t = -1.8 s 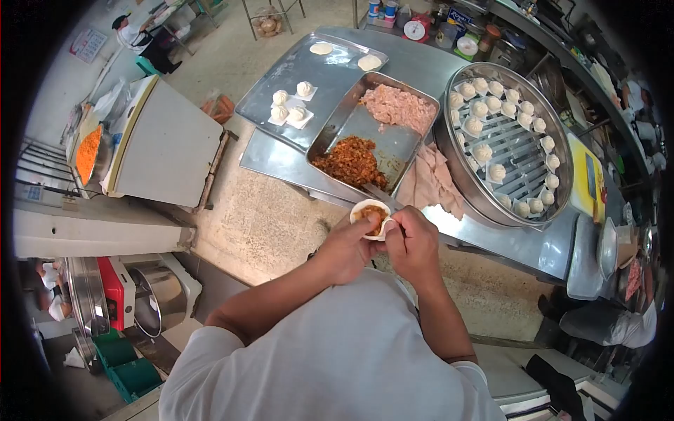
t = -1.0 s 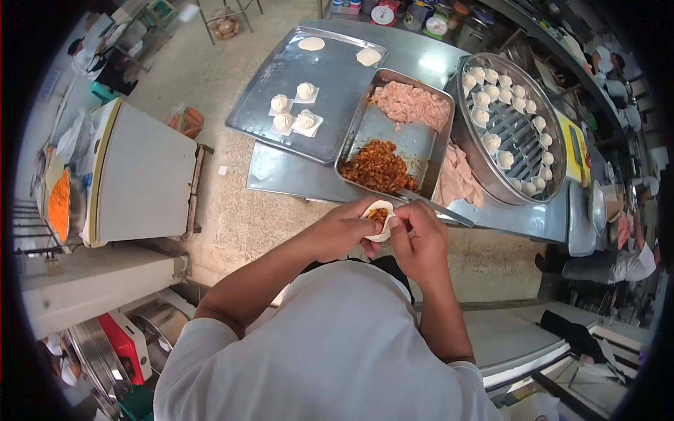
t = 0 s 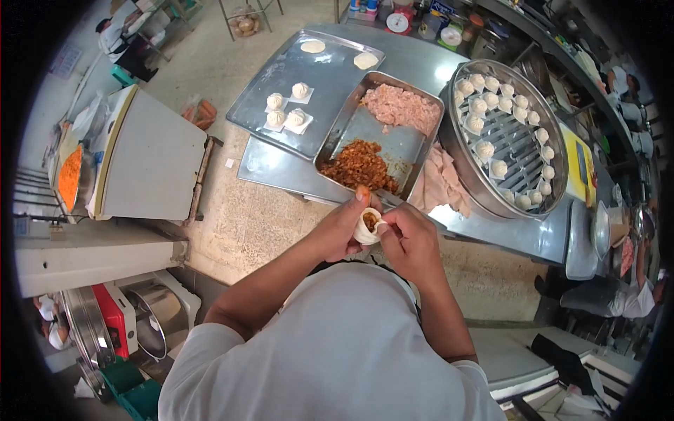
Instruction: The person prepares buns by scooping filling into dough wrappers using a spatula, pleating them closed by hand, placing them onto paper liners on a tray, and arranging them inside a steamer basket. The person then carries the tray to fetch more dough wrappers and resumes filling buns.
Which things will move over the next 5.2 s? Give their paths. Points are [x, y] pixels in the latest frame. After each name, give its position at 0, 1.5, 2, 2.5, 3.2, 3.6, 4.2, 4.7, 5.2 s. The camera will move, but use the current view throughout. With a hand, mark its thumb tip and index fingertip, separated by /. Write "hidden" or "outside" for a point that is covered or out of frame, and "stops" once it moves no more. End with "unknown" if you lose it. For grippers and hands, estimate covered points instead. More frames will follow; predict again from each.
pleated white bun: [369, 225] [296, 213] [304, 218] [383, 240] [384, 221] [295, 166] [294, 135] [297, 133] [295, 123]
left hand: [358, 181]/[381, 214] [296, 182]/[315, 201] [306, 176]/[324, 207] [359, 188]/[386, 214] [361, 176]/[388, 200] [276, 132]/[317, 141] [278, 124]/[287, 110] [306, 91]/[292, 111] [300, 78]/[288, 101]
right hand: [382, 223]/[386, 219] [308, 211]/[311, 210] [310, 215]/[315, 209] [398, 248]/[397, 231] [394, 220]/[399, 216] [295, 177]/[294, 141] [289, 133]/[298, 126] [292, 130]/[302, 124] [292, 124]/[303, 114]

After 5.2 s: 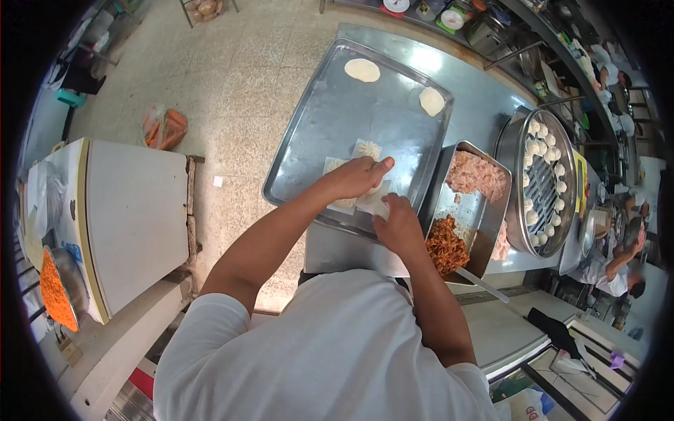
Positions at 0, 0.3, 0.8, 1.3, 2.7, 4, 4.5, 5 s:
pleated white bun: [380, 210] [383, 235] [370, 228] [373, 228] [376, 196] [371, 198] [379, 203] [379, 203]
pleated white bun on paper liner: [374, 182] [374, 181] [373, 179] hidden [305, 188] stops
round dough wrapper / bun: [362, 71] [362, 71] [362, 71] [362, 71] [362, 71] [362, 71] [375, 76] [370, 86]
left hand: [392, 158]/[368, 182] [397, 162]/[370, 184] [396, 157]/[365, 181] [341, 183]/[317, 183] [348, 237]/[355, 222] [353, 147]/[352, 133] [378, 65]/[365, 51] [372, 85]/[359, 70]
right hand: [378, 213]/[386, 196] [379, 239]/[383, 212] [365, 231]/[383, 200] [369, 230]/[383, 200] [376, 202]/[381, 180] [371, 210]/[377, 182] [378, 241]/[377, 237] [381, 268]/[384, 259]

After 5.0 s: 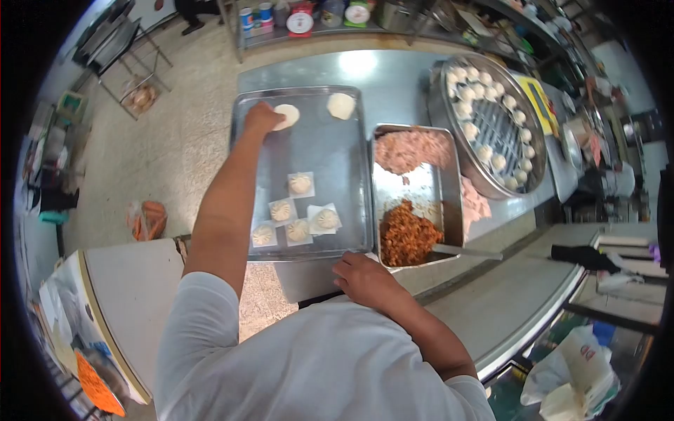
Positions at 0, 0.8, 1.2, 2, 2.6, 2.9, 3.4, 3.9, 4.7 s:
round dough wrapper / bun: [284, 117] [456, 258] [440, 279] [392, 287] [395, 290] [387, 293] [491, 252] [531, 233] [510, 256]
metal spatula: [467, 252] [467, 252] [467, 252] [438, 236] [432, 251] [445, 246] [492, 243] [532, 235] [522, 246]
left hand: [283, 116]/[269, 109] [443, 254]/[436, 242] [421, 275]/[420, 259] [385, 284]/[375, 257] [388, 286]/[375, 260] [380, 286]/[377, 267] [474, 246]/[481, 228] [523, 227]/[522, 213] [497, 253]/[496, 238]
right hand: [343, 277]/[343, 267] [455, 256]/[451, 252] [460, 278]/[461, 272] [462, 242]/[448, 236] [449, 253]/[437, 249] [459, 255]/[453, 248] [515, 250]/[511, 245] [548, 242]/[547, 237] [541, 245]/[540, 241]

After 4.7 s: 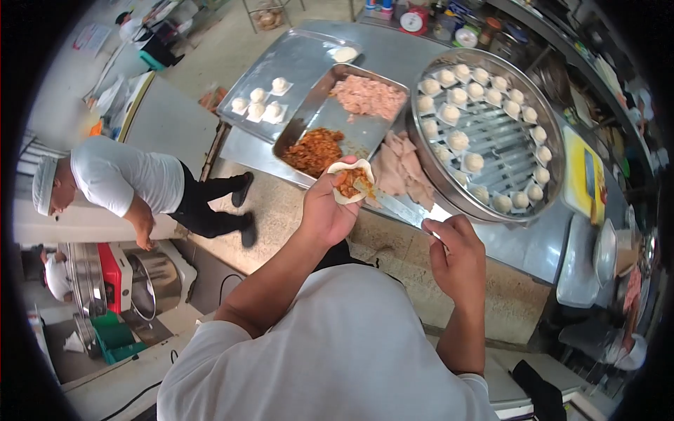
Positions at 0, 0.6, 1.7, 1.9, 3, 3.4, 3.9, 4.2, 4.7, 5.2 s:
round dough wrapper / bun: [351, 181] [274, 153] [272, 175] [289, 189] [254, 177] [268, 189] [301, 203] [290, 197] [255, 183] [257, 187]
metal spatula: [400, 210] [321, 173] hidden hidden [326, 181] stops
left hand: [340, 171]/[353, 159] [265, 144]/[281, 137] [276, 180]/[290, 162] [289, 193]/[306, 174] [247, 178]/[279, 161] [269, 196]/[294, 164] [302, 193]/[323, 187] [291, 194]/[307, 183] [256, 185]/[276, 179] [258, 189]/[277, 189]
right hand: [436, 236]/[431, 220] [358, 196]/[358, 190] [281, 175]/[290, 183] [302, 196]/[311, 198] [263, 178]/[268, 179] [277, 186]/[280, 186] [313, 198]/[319, 203] [306, 195]/[308, 197] [265, 181]/[266, 179] [261, 183]/[263, 180]

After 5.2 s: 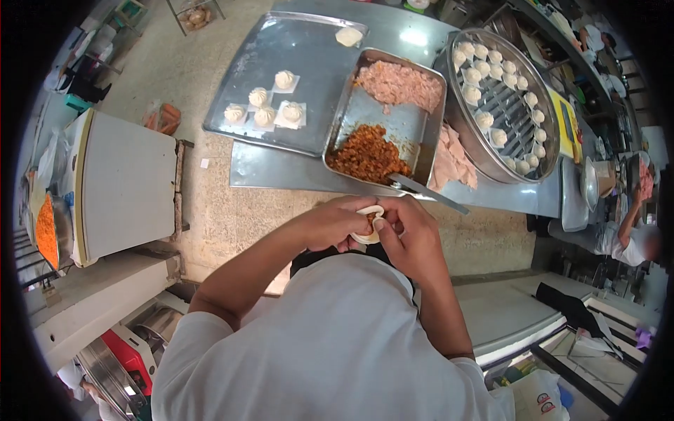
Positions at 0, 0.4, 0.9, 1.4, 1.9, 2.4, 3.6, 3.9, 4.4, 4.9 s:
round dough wrapper / bun: [369, 223] [416, 230] [432, 227] [371, 216] [352, 214] [413, 219] [305, 168] [306, 167] [367, 169] [422, 157]
metal spatula: [429, 194] [429, 194] [429, 194] [429, 194] [429, 194] [429, 194] [429, 194] [429, 194] [410, 181] hidden
left hand: [371, 225]/[382, 215] [418, 189]/[425, 214] [424, 189]/[433, 210] [373, 173]/[379, 202] [357, 186]/[360, 198] [411, 172]/[415, 202] [296, 122]/[326, 153] [296, 122]/[322, 149] [340, 121]/[378, 145] [391, 147]/[398, 142]
right hand: [383, 218]/[387, 215] [431, 221]/[435, 215] [443, 224]/[445, 218] [385, 212]/[390, 208] [364, 209]/[368, 205] [427, 212]/[432, 208] [310, 166]/[316, 157] [311, 165]/[311, 155] [413, 196]/[419, 172] [431, 152]/[417, 132]

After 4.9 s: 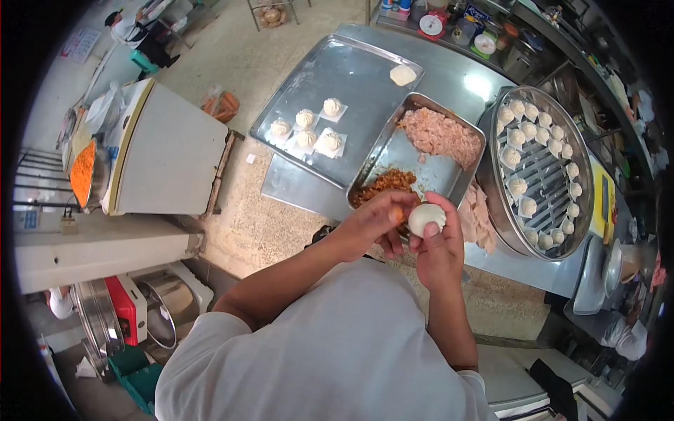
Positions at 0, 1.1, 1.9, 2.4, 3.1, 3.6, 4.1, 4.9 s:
pleated white bun: [331, 141] [329, 126] [311, 89] [308, 82] hidden hidden hidden [308, 92]
round dough wrapper / bun: [427, 220] [323, 146] [328, 138] stops
round dough wrapper: [403, 75] [403, 75] [403, 75] [403, 75] [407, 80] [403, 83] [331, 91] [321, 217]
metal spatula: hidden [438, 252] [438, 252] [438, 252] [438, 252] [438, 252] [427, 246] [404, 205]
left hand: [398, 205]/[413, 198] [346, 98]/[332, 126] [310, 85]/[315, 95] [310, 69]/[319, 76] [412, 73]/[406, 62] [405, 78]/[410, 65] [325, 76]/[336, 75] [313, 204]/[324, 204]
right hand: [434, 218]/[430, 194] [318, 146]/[332, 134] [324, 137]/[337, 127] [321, 144]/[331, 128] [316, 162]/[316, 152] [406, 231]/[415, 220] [441, 255]/[439, 253] [422, 213]/[420, 212]

